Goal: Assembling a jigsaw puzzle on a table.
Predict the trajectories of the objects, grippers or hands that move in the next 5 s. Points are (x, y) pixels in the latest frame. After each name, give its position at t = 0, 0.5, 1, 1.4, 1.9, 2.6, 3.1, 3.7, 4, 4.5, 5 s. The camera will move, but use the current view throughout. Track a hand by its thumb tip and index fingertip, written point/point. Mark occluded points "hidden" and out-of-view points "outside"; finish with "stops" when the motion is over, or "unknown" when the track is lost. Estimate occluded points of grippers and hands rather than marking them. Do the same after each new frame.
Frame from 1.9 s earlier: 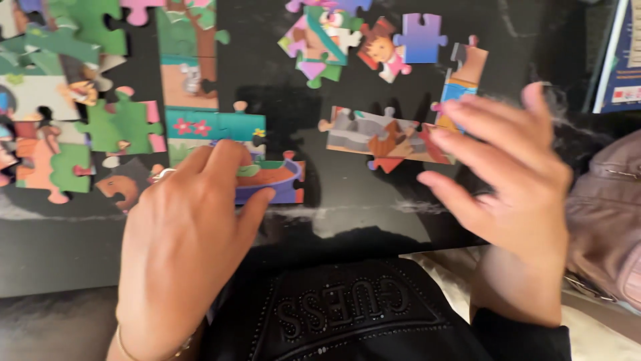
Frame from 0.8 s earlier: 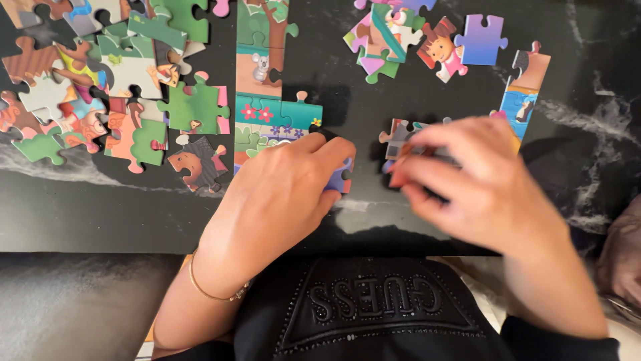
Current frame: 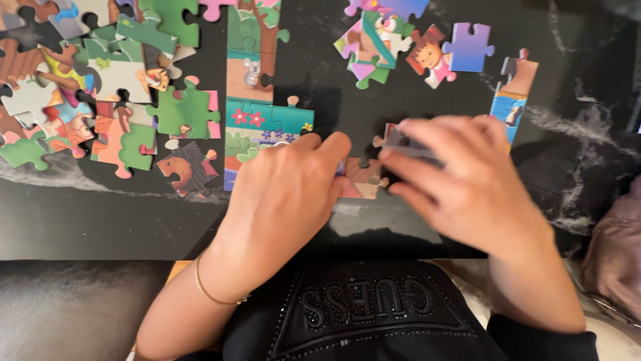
grey and yellow puzzle corner section: (431, 146) (443, 169) (446, 174) (477, 195) (477, 195) (477, 195) (477, 195) (477, 195) (477, 195) (477, 195) (503, 204)
blue-purple single puzzle piece: (470, 47) (470, 47) (470, 47) (470, 47) (470, 47) (470, 47) (499, 44) (540, 49) stops
left hand: (345, 181)/(328, 164) (336, 143)/(336, 142) (352, 155)/(344, 145) (352, 154)/(344, 147) (359, 159)/(347, 148) (222, 127)/(193, 94) (374, 104)/(390, 62) outside outside (524, 208)/(566, 167) (472, 229)/(528, 198)
right hand: (395, 189)/(390, 159) (421, 186)/(419, 161) (434, 195)/(427, 172) (443, 201)/(439, 182) (437, 206)/(434, 173) (363, 138)/(352, 96) (477, 88)/(490, 32) (553, 76)/(560, 38) (636, 8)/outside (593, 34)/outside (583, 41)/outside

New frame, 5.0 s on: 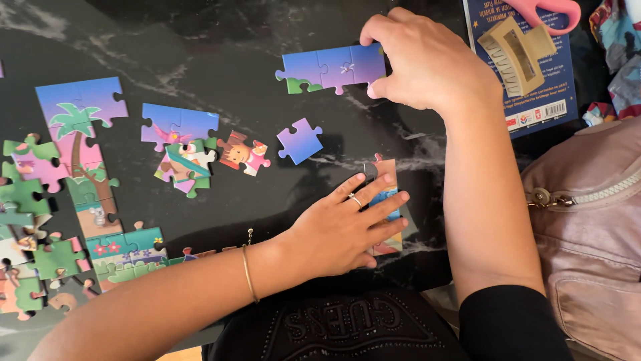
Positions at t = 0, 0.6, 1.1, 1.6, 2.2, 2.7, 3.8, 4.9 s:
grey and yellow puzzle corner section: (385, 237) (351, 244) stops
three-piece blue sky puzzle strip: (333, 68) (306, 69) stops
bright green puzzle piece: (20, 196) (20, 196) (20, 196) (20, 196) (20, 196) (20, 196) outside outside
orange puzzle piece with green bush: (20, 291) (20, 291) (20, 291) (20, 291) (20, 291) (20, 291) (20, 291) (81, 308)
left hand: (370, 267)/(400, 224) (342, 260)/(363, 190) outside outside (13, 288)/outside outside outside (89, 330)/(28, 338)
right hand: (377, 92)/(373, 43) (369, 96)/(363, 39) (232, 192)/(185, 128) (46, 265)/outside (49, 280)/outside (24, 276)/outside (56, 210)/outside (91, 303)/(52, 295)

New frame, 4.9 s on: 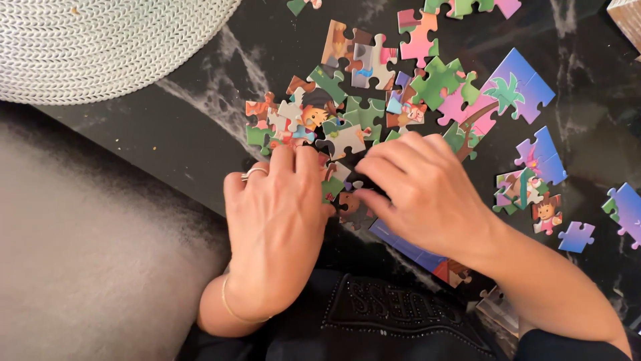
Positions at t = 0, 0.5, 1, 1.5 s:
orange puzzle piece with green bush: (330, 183) (363, 168) (391, 136) hidden
left hand: (326, 206)/(303, 173) (362, 164)/(356, 140) (278, 94)/(271, 73) (287, 137)/(266, 96)
right hand: (363, 195)/(367, 170) (381, 176)/(373, 161) (408, 123)/(398, 105) (346, 133)/(323, 100)

